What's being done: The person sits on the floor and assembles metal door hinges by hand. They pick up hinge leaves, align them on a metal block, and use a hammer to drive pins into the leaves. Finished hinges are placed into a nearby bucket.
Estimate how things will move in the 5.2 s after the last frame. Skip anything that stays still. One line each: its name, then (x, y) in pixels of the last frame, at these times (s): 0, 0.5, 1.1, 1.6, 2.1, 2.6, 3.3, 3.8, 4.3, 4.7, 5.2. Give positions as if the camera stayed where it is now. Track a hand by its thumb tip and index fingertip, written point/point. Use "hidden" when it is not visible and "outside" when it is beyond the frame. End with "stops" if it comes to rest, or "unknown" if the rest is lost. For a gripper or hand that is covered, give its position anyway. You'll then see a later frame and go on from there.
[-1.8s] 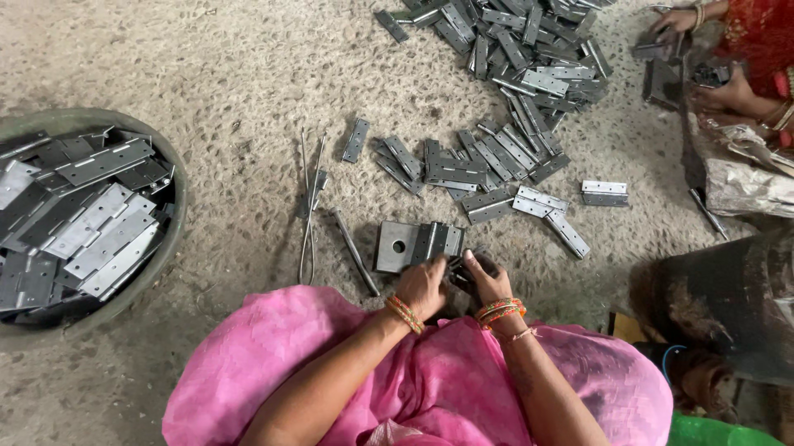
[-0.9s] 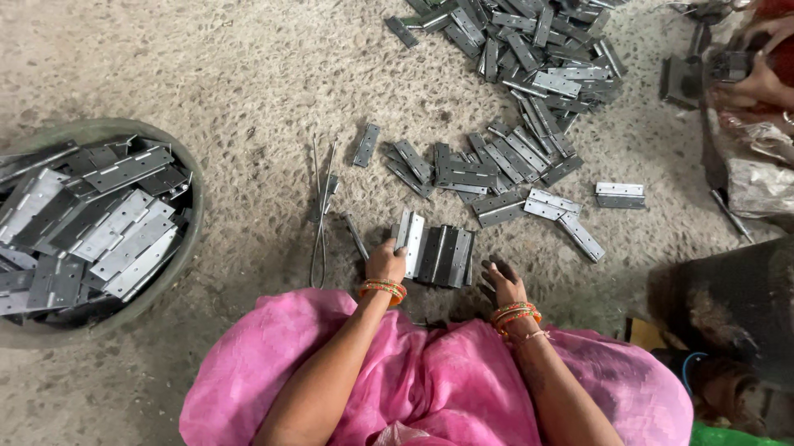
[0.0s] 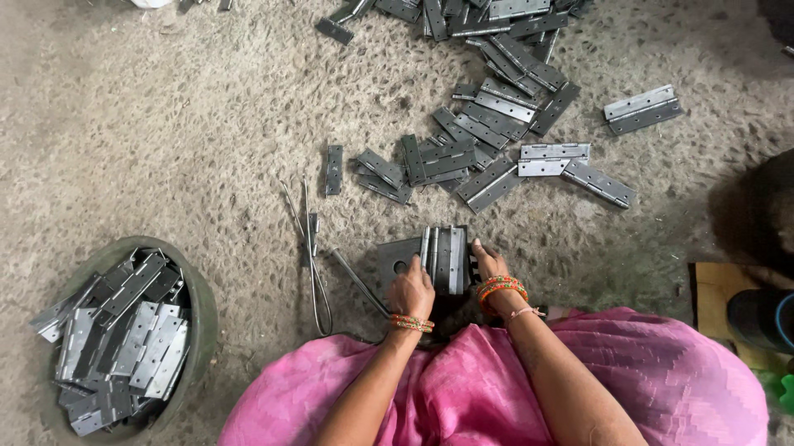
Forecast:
long steel bolt used as hammer: (360, 284) (360, 284) (360, 284) (360, 284) (360, 284) (347, 273) (342, 287) (200, 314) (426, 279) (275, 297) (425, 289)
bundle of steel hinges: (445, 259) (476, 249) (459, 256) (411, 267) (402, 274) (401, 278) (409, 289) (405, 298) (409, 303) stops
left hand: (425, 270)/(419, 261) (464, 292)/(464, 267) (451, 285)/(436, 254) (415, 278)/(395, 254) (405, 283)/(391, 256) (332, 307)/(325, 295) (330, 307)/(335, 310) outside/(175, 395) (389, 352)/(383, 348) (261, 429)/(267, 396) (383, 363)/(376, 354)
right hand: (474, 236)/(471, 242) (460, 248)/(486, 247) (451, 260)/(469, 247) (411, 279)/(420, 249) (394, 290)/(402, 249) (394, 288)/(399, 263) (398, 297)/(404, 272) (393, 303)/(397, 275) (400, 308)/(405, 287) stops

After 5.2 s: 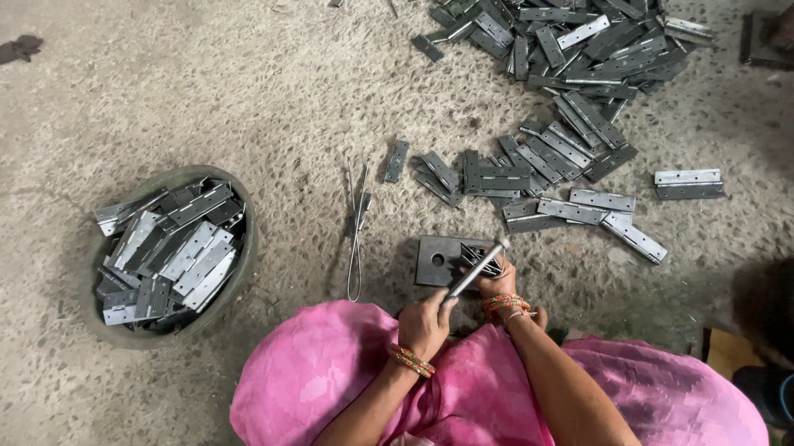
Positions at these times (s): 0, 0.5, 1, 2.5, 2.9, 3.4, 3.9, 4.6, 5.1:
long steel bolt used as hammer: (476, 269) (478, 262) (446, 206) (470, 260) (380, 251) (403, 256) stops
bundle of steel hinges: (481, 260) (480, 261) (479, 261) (476, 259) (476, 258) (474, 259) (471, 254) (482, 260) (502, 290)
left hand: (455, 296)/(449, 290) (454, 292)/(447, 286) (431, 259)/(428, 251) (445, 284)/(438, 281) (384, 255)/(384, 260) (447, 271)/(439, 234) (457, 261)/(457, 240) (475, 279)/(462, 263) (503, 299)/(478, 292)
right hand: (461, 269)/(472, 253) (460, 270)/(468, 254) (460, 269)/(468, 253) (460, 267)/(467, 252) (458, 268)/(466, 249) (463, 273)/(472, 247) (467, 267)/(476, 245) (476, 277)/(485, 273) (505, 291)/(495, 290)

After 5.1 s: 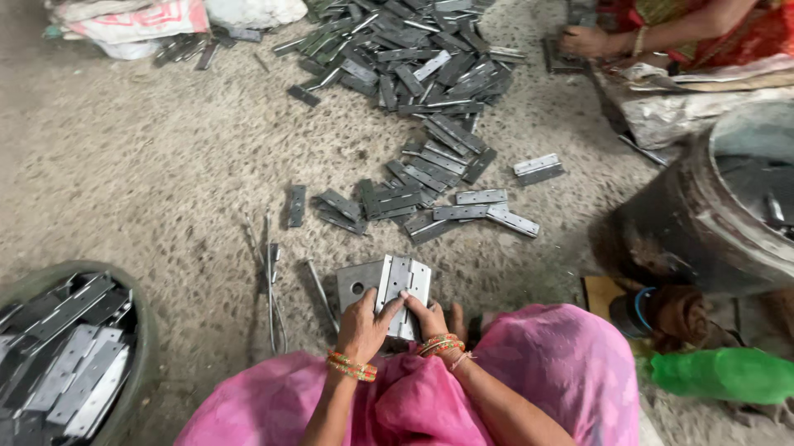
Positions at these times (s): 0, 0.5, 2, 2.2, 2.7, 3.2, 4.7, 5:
bundle of steel hinges: (403, 295) (638, 300) hidden hidden hidden hidden hidden hidden
steel hinge, gathered into a stack: (460, 212) (460, 212) (460, 212) (460, 212) (467, 216) (387, 205) (430, 257) (458, 234)
left hand: (401, 301)/(382, 302) (408, 321)/(428, 327) (435, 254)/(431, 254) (459, 227)/(453, 216) (469, 208)/(460, 200) (409, 206)/(403, 203) (433, 231)/(440, 235) (448, 209)/(445, 225)
right hand: (408, 295)/(402, 297) (661, 303)/(637, 289) (484, 207)/(484, 204) (467, 210)/(469, 204) (465, 206)/(469, 198) (454, 218)/(457, 210) (452, 222)/(450, 221) (472, 201)/(472, 202)

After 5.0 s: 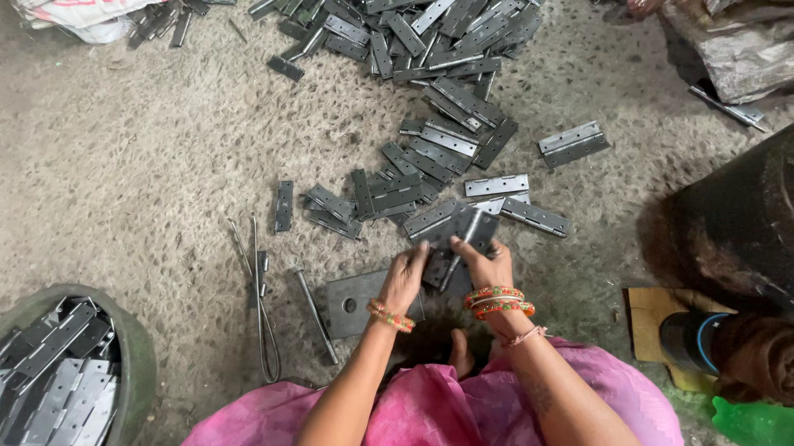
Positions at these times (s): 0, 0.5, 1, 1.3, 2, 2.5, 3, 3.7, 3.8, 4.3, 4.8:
steel hinge, gathered into a stack: (460, 247) (543, 216) (517, 222) (519, 226) (579, 212) (558, 223) (536, 243) (515, 243) (507, 244) (495, 246) (468, 257)
grey steel hinge: (431, 221) (449, 219) (437, 226) (460, 212) hidden hidden hidden hidden hidden hidden hidden
folded steel hinge: (535, 217) (535, 217) (535, 217) (535, 217) hidden hidden (401, 245) (377, 267) (352, 253) (382, 273) (450, 243)
left hand: (426, 248)/(426, 265) (444, 241)/(444, 227) (436, 232)/(433, 226) (452, 217)/(456, 215) (581, 210)/(593, 201) (550, 239)/(547, 226) (377, 275)/(371, 258) (354, 299)/(349, 282) (340, 283)/(326, 274) (377, 298)/(369, 292) (440, 280)/(433, 261)
right hand: (457, 242)/(457, 240) (535, 212)/(536, 213) (509, 216)/(518, 212) (517, 207)/(509, 209) (572, 203)/(574, 199) (554, 207)/(558, 202) (538, 223)/(543, 224) (516, 225)/(521, 222) (514, 225)/(519, 223) (498, 229)/(505, 224) (452, 244)/(459, 240)

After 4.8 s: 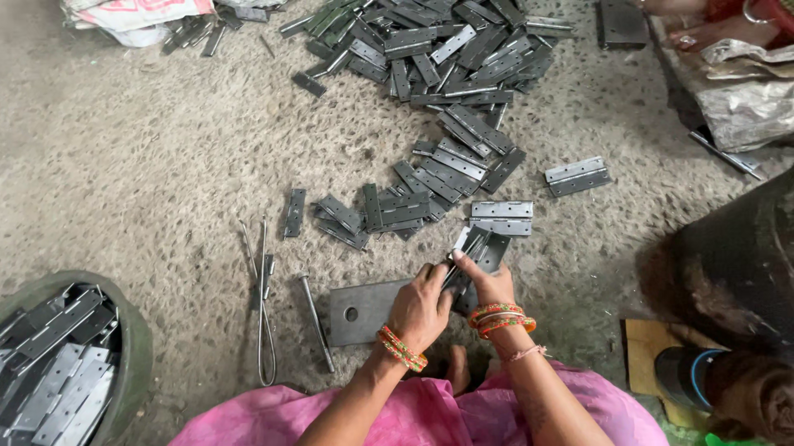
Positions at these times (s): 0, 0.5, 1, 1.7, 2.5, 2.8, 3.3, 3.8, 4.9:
steel hinge, gathered into a stack: (479, 265) (470, 267) (470, 267) (480, 268) (445, 274) stops
folded steel hinge: (457, 258) (446, 272) (442, 274) (381, 294) (400, 295) (403, 289) (428, 268) (438, 275) (421, 291)
left hand: (448, 288)/(443, 270) (433, 288)/(434, 283) (435, 288)/(440, 285) (380, 318)/(370, 306) (396, 302)/(388, 285) (401, 294)/(391, 281) (422, 290)/(414, 282) (424, 300)/(420, 285) (398, 315)/(393, 308)
right hand: (461, 256)/(468, 253) (447, 263)/(459, 260) (446, 263)/(455, 257) (482, 266)/(529, 236) (460, 271)/(457, 249) (465, 271)/(458, 249) (438, 277)/(442, 257) (429, 288)/(435, 277) (426, 303)/(426, 297)

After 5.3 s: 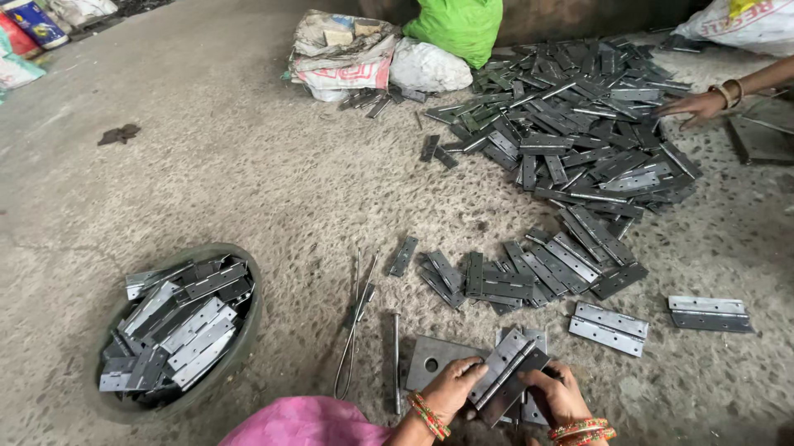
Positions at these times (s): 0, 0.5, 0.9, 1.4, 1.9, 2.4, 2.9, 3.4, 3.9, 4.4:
steel hinge, gathered into a stack: (525, 365) (574, 357) (573, 358) (538, 360) (582, 354) (581, 362) (586, 363) (599, 364) (593, 367) (578, 398)
folded steel hinge: (507, 375) (470, 325) (476, 366) hidden hidden hidden hidden hidden hidden hidden
folded shiny steel hinge: (605, 337) (605, 337) (605, 337) (605, 337) (605, 337) (628, 339) (576, 324) (522, 309) (465, 357) (396, 341)
left hand: (486, 368)/(492, 372) (468, 341)/(464, 338) (470, 363)/(466, 370) (517, 329)/(526, 336) (633, 324)/(654, 330) (641, 339)/(634, 325) (630, 352)/(629, 339) (561, 332)/(558, 330) (478, 385)/(470, 369) (364, 392)/(370, 376)
right hand: (524, 375)/(523, 374) (584, 353)/(599, 335) (589, 354)/(611, 346) (590, 352)/(591, 349) (665, 345)/(676, 342) (667, 352)/(668, 350) (670, 354)/(671, 352) (657, 360)/(660, 359) (632, 370)/(634, 372) (557, 408)/(562, 408)

